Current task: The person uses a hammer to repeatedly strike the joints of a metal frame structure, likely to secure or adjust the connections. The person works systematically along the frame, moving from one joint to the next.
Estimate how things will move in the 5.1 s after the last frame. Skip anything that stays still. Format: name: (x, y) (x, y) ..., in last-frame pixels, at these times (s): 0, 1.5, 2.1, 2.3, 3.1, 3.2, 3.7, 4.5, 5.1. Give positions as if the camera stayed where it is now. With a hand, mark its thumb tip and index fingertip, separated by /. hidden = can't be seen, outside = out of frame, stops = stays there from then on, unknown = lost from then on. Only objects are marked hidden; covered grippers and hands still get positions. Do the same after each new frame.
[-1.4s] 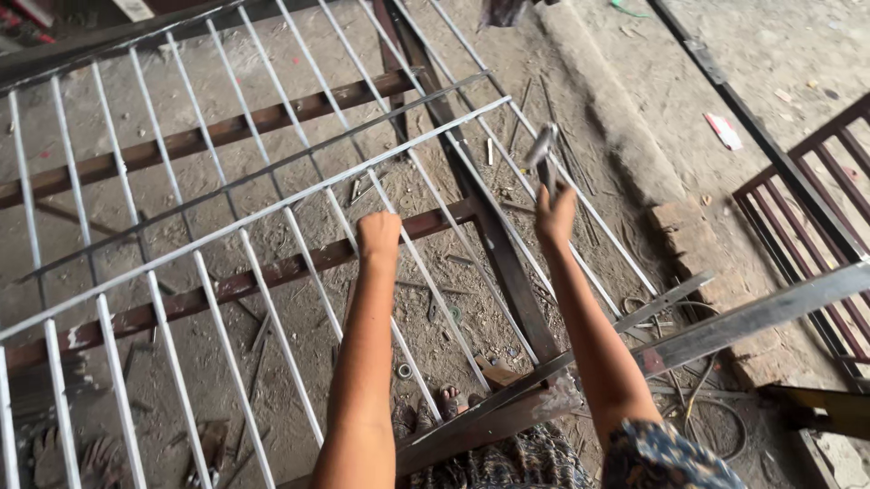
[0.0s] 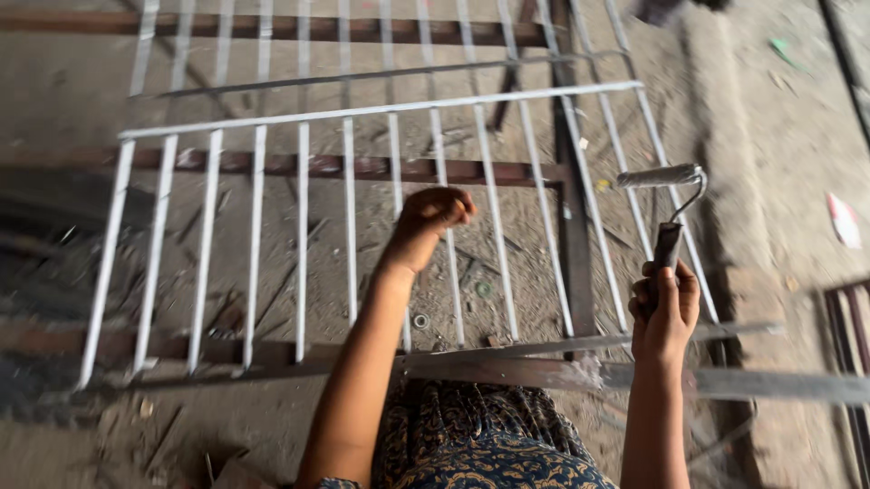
small paint roller with dark handle: (673, 224) (791, 321) (744, 257) (699, 266) (655, 314) (655, 312) (633, 242) (586, 130) (642, 244)
left hand: (460, 207)/(469, 203) (378, 383)/(395, 395) (404, 393)/(395, 387) (420, 400)/(409, 392) (524, 355)/(490, 345) (520, 354)/(487, 342) (501, 345)/(464, 337) (473, 350)/(444, 353) (460, 353)/(438, 352)
right hand: (670, 271)/(672, 259) (785, 362)/(779, 352) (760, 305)/(756, 289) (726, 306)/(722, 282) (687, 331)/(671, 312) (686, 328)/(670, 311) (654, 257)/(646, 245) (597, 147)/(595, 139) (668, 259)/(658, 245)

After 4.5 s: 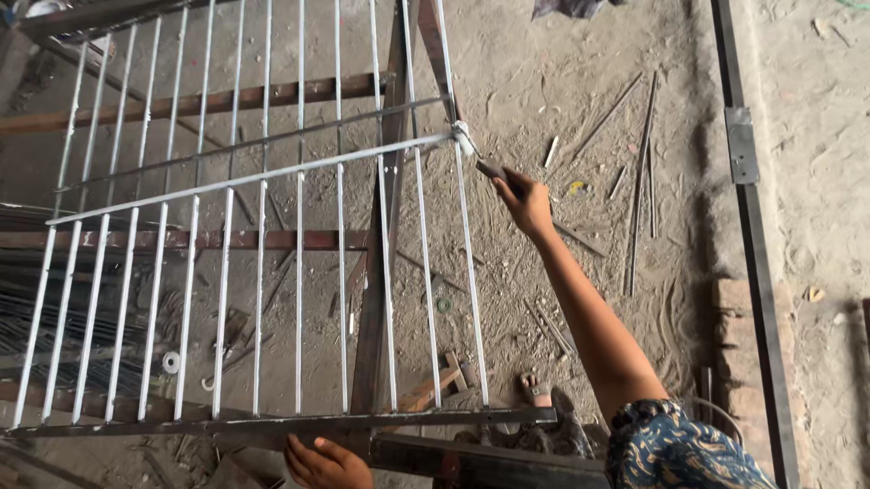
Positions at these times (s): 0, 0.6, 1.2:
small paint roller with dark handle: (484, 163) (537, 315) (573, 428)
left hand: (313, 441)/(291, 440) (305, 442)/(284, 438) (381, 385)/(383, 367)
right hand: (495, 184)/(503, 169) (562, 338)/(564, 313) (610, 452)/(594, 420)

